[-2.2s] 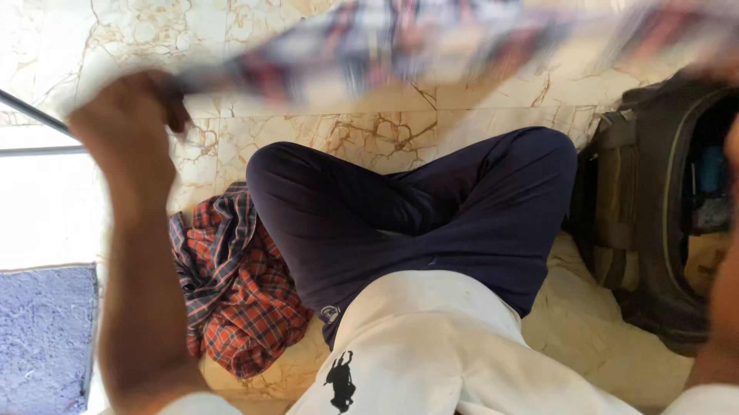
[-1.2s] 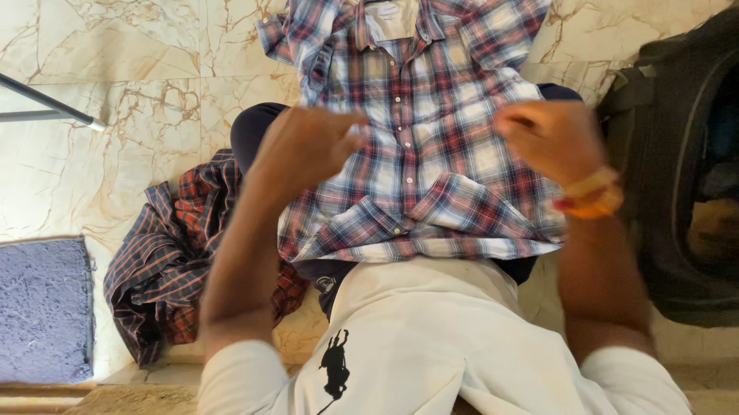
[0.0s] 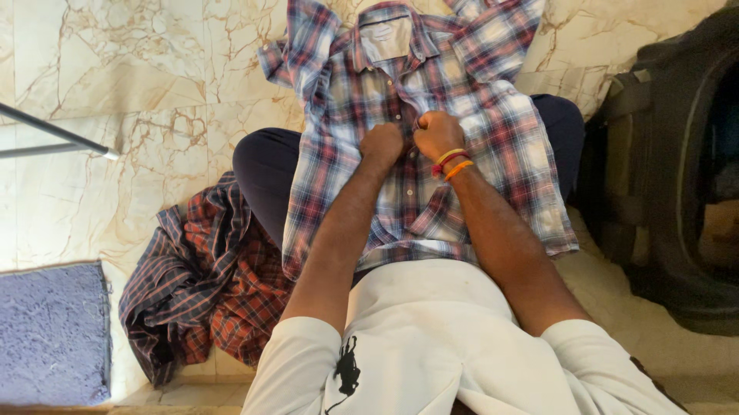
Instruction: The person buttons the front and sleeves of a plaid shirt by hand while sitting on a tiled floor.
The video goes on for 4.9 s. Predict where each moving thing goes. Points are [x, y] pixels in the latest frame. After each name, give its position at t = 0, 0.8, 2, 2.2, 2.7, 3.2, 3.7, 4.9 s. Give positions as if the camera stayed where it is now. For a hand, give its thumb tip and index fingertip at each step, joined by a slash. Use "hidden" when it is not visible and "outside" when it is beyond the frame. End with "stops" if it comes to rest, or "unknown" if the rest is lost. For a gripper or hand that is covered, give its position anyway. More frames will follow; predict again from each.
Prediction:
left hand: [404, 137]/[394, 136] [396, 113]/[392, 124] [409, 113]/[404, 115] stops
right hand: [417, 131]/[419, 126] [422, 120]/[421, 118] [416, 120]/[413, 109] [418, 121]/[413, 108] [423, 124]/[417, 108] [417, 115]/[416, 115] [420, 113]/[418, 110] [415, 117]/[411, 111]

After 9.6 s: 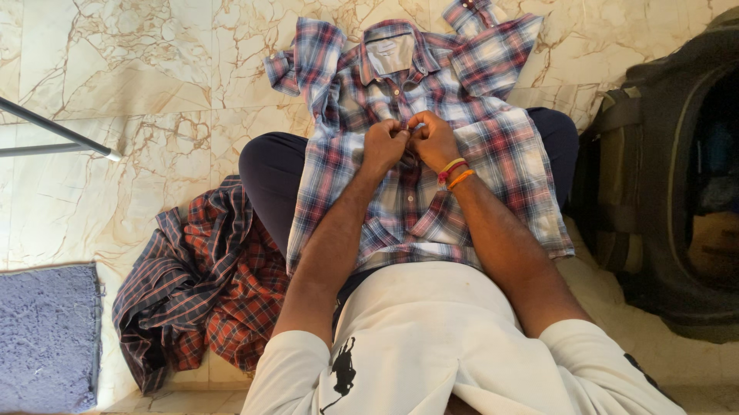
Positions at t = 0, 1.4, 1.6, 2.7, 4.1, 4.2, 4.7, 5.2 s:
right hand: [406, 141]/[409, 127] [406, 142]/[409, 123] [406, 142]/[409, 123] [407, 140]/[409, 123] [416, 124]/[410, 124] stops

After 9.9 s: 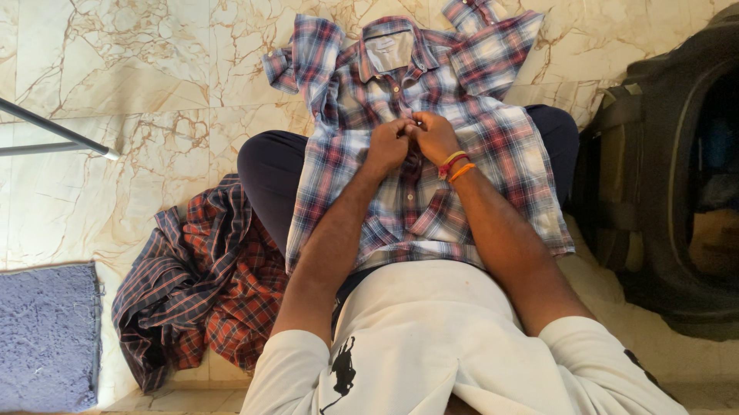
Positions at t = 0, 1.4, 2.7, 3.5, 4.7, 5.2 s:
left hand: [407, 134]/[414, 126] [407, 128]/[404, 126] [406, 123]/[398, 134] [411, 132]/[406, 133] [402, 120]/[404, 124] [404, 120]/[403, 125]
right hand: [408, 127]/[411, 118] [420, 131]/[412, 127] [415, 136]/[409, 131] [407, 120]/[421, 132] stops

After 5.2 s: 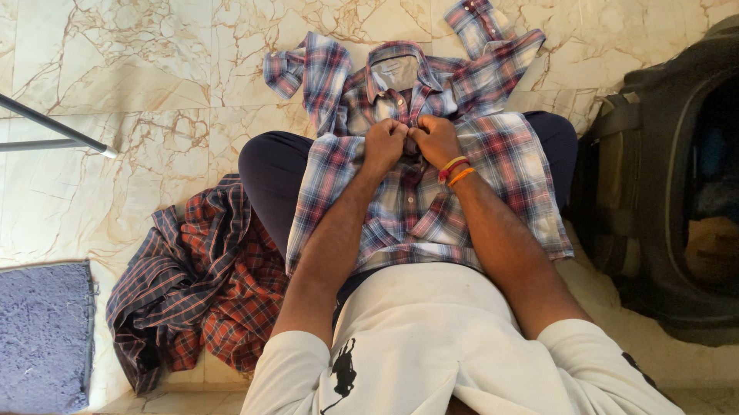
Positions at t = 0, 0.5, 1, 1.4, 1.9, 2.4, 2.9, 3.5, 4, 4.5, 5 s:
left hand: [405, 125]/[403, 129] [404, 124]/[403, 130] [404, 124]/[405, 129] [405, 123]/[405, 129] [405, 124]/[406, 129] [404, 124]/[403, 129] [398, 117]/[399, 121] [399, 114]/[401, 119] [415, 137]/[407, 139] [394, 112]/[395, 116] [413, 123]/[407, 122]
right hand: [410, 130]/[421, 136] [412, 130]/[421, 133] [411, 130]/[422, 132] [411, 132]/[418, 129] [413, 133]/[414, 128] [410, 135]/[415, 130] [403, 140]/[404, 121] [418, 124]/[417, 114] [430, 114]/[430, 98] [405, 137]/[411, 129] [413, 128]/[413, 123]

